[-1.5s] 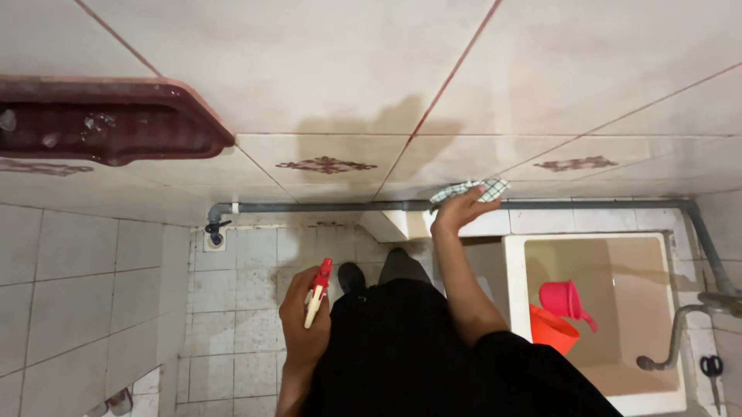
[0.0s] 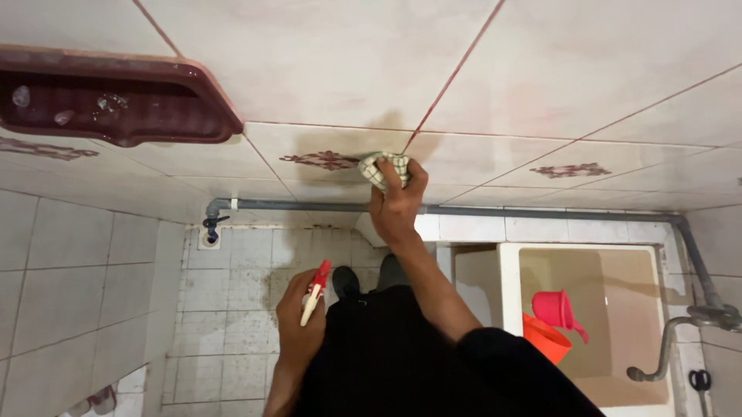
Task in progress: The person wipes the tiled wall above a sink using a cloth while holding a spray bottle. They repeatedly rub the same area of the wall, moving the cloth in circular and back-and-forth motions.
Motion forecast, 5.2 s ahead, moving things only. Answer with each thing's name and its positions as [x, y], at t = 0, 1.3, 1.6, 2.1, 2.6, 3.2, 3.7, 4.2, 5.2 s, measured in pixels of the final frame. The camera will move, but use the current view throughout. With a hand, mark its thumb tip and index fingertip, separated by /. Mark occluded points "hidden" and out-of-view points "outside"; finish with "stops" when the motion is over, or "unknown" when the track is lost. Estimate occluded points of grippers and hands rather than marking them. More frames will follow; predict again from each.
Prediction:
green and white checked cloth: [383, 168] [453, 186] [537, 143] [430, 177] [415, 165] outside [529, 215] [629, 139] outside
white spray bottle with red nozzle: [315, 292] [351, 265] [378, 254] [367, 256] [357, 248] [358, 252] [427, 226] [343, 268] [338, 270]
left hand: [318, 294]/[318, 271] [356, 263]/[356, 242] [379, 254]/[379, 232] [367, 253]/[363, 232] [360, 248]/[356, 226] [362, 252]/[360, 231] [425, 231]/[436, 206] [349, 266]/[348, 244] [343, 273]/[345, 250]
right hand: [393, 183]/[412, 163] [447, 182]/[439, 174] [500, 153]/[518, 152] [418, 189]/[401, 182] [398, 180]/[379, 176] [694, 95]/[740, 91] [526, 213]/[546, 207] [646, 146]/[672, 135] [448, 12]/outside

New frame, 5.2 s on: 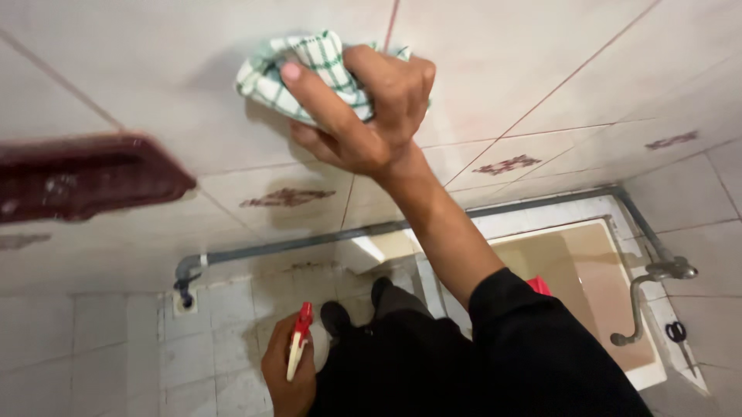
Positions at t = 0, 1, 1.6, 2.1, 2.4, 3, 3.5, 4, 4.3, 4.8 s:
green and white checked cloth: [319, 79] [525, 133] [538, 191] [532, 181] [546, 152] [602, 108] [491, 99] [342, 73] outside [541, 64]
white spray bottle with red nozzle: [300, 338] [358, 289] [398, 267] [409, 259] [393, 256] [336, 270] [346, 263] [346, 276] [331, 281] [348, 276]
left hand: [306, 339]/[304, 315] [357, 290]/[361, 266] [404, 268]/[408, 243] [411, 264]/[414, 241] [395, 256]/[395, 234] [335, 272]/[333, 246] [347, 263]/[348, 241] [342, 274]/[345, 253] [331, 281]/[333, 264] [341, 278]/[349, 258]
right hand: [337, 96]/[373, 64] [504, 142]/[547, 131] [548, 181]/[556, 176] [540, 174]/[553, 165] [542, 155]/[570, 152] [571, 116]/[613, 111] [484, 106]/[545, 105] [340, 122]/[358, 86] outside [629, 67]/[703, 46]

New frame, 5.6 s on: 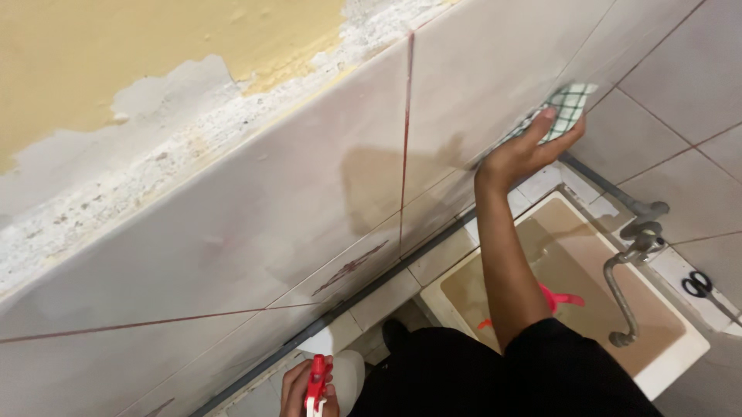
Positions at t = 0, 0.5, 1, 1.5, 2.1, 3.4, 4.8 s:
green and white checked cloth: [559, 114] [464, 193] [463, 231] [469, 172] [490, 132] [453, 165] [351, 275]
white spray bottle with red nozzle: [328, 383] [369, 360] [367, 355] [338, 378] [318, 381] [329, 384] [307, 401]
left hand: [323, 382]/[317, 362] [372, 360]/[371, 332] [371, 358]/[371, 332] [344, 373]/[338, 349] [325, 377]/[315, 355] [335, 379]/[330, 356] [313, 394]/[312, 371]
right hand: [543, 121]/[569, 116] [475, 183]/[477, 183] [472, 222]/[467, 221] [479, 171]/[486, 161] [498, 131]/[518, 134] [442, 178]/[465, 169] [345, 292]/[380, 267]

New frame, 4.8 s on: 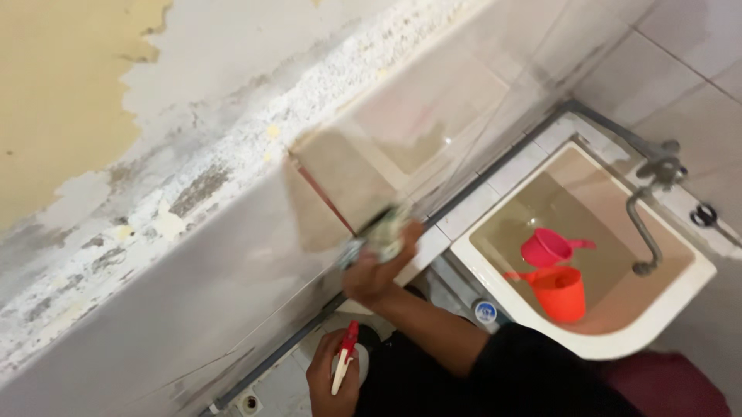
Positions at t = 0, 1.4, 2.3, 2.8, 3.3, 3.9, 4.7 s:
green and white checked cloth: [380, 235] [532, 139] [324, 323] [276, 369] [278, 366] [457, 211] [503, 173]
white spray bottle with red nozzle: [348, 358] [361, 381] outside outside outside [309, 413] [354, 359]
left hand: [353, 352]/[350, 330] [367, 378]/[364, 354] outside/[317, 410] outside outside [316, 408]/[306, 388] [360, 357]/[356, 335]
right hand: [375, 252]/[408, 225] [525, 142]/[528, 140] [317, 334]/[302, 346] [273, 379]/[249, 401] [271, 382]/[255, 397] [439, 215]/[465, 203] [496, 174]/[499, 170]

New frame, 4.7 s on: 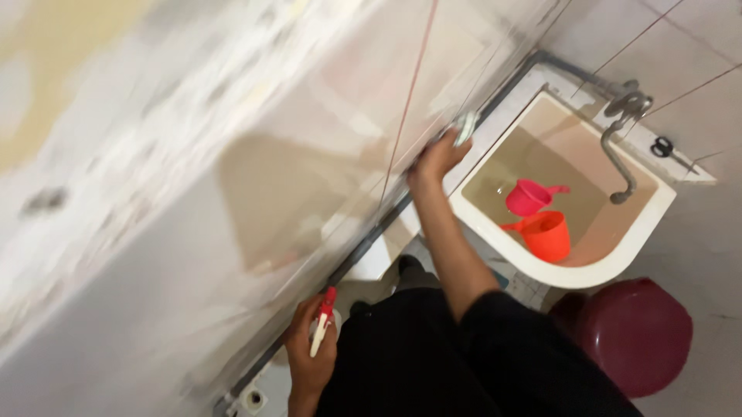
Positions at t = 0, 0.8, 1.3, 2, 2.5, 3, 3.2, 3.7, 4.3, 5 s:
green and white checked cloth: [459, 129] [465, 107] [466, 55] outside [472, 70] [489, 44] [436, 139] [500, 40] [450, 84] [458, 100]
white spray bottle with red nozzle: [323, 321] [368, 272] [387, 245] [385, 236] [393, 232] [386, 232] [390, 236] [388, 233] [396, 240] [399, 253]
left hand: [329, 319]/[323, 298] [370, 270]/[370, 248] [392, 245]/[392, 224] [390, 232]/[385, 216] [396, 229]/[388, 212] [390, 228]/[382, 212] [394, 233]/[387, 215] [393, 226]/[387, 210] [401, 242]/[398, 223] [403, 252]/[402, 231]
right hand: [452, 130]/[457, 127] [462, 107]/[473, 108] [463, 64]/[482, 59] outside [482, 48]/[490, 57] [489, 54]/[500, 49] [436, 125]/[453, 137] [502, 38]/[512, 48] [461, 72]/[463, 74] [450, 102]/[463, 97]

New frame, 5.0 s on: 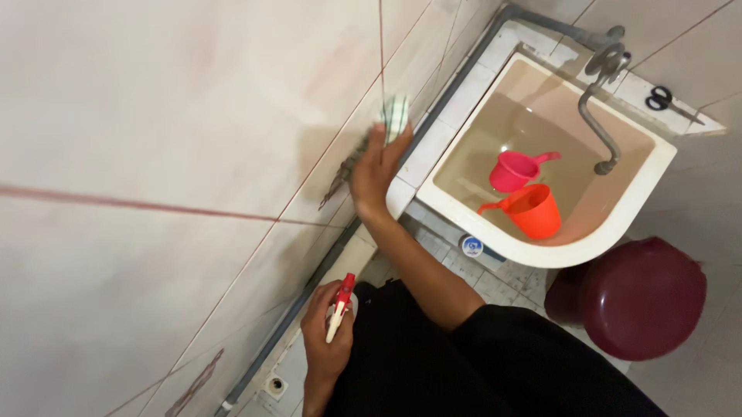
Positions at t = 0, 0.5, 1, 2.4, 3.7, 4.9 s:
green and white checked cloth: [390, 123] [383, 164] [378, 156] [403, 146] [427, 96] outside
white spray bottle with red nozzle: [342, 307] [349, 314] [348, 317] [336, 316] [336, 277] [358, 241]
left hand: [346, 304]/[344, 281] [354, 313]/[351, 289] [354, 315]/[350, 292] [341, 315]/[337, 291] [340, 274]/[333, 255] [361, 244]/[357, 217]
right hand: [378, 130]/[398, 116] [381, 155]/[398, 153] [369, 165]/[386, 150] [397, 154]/[408, 150] [418, 97]/[425, 99] outside

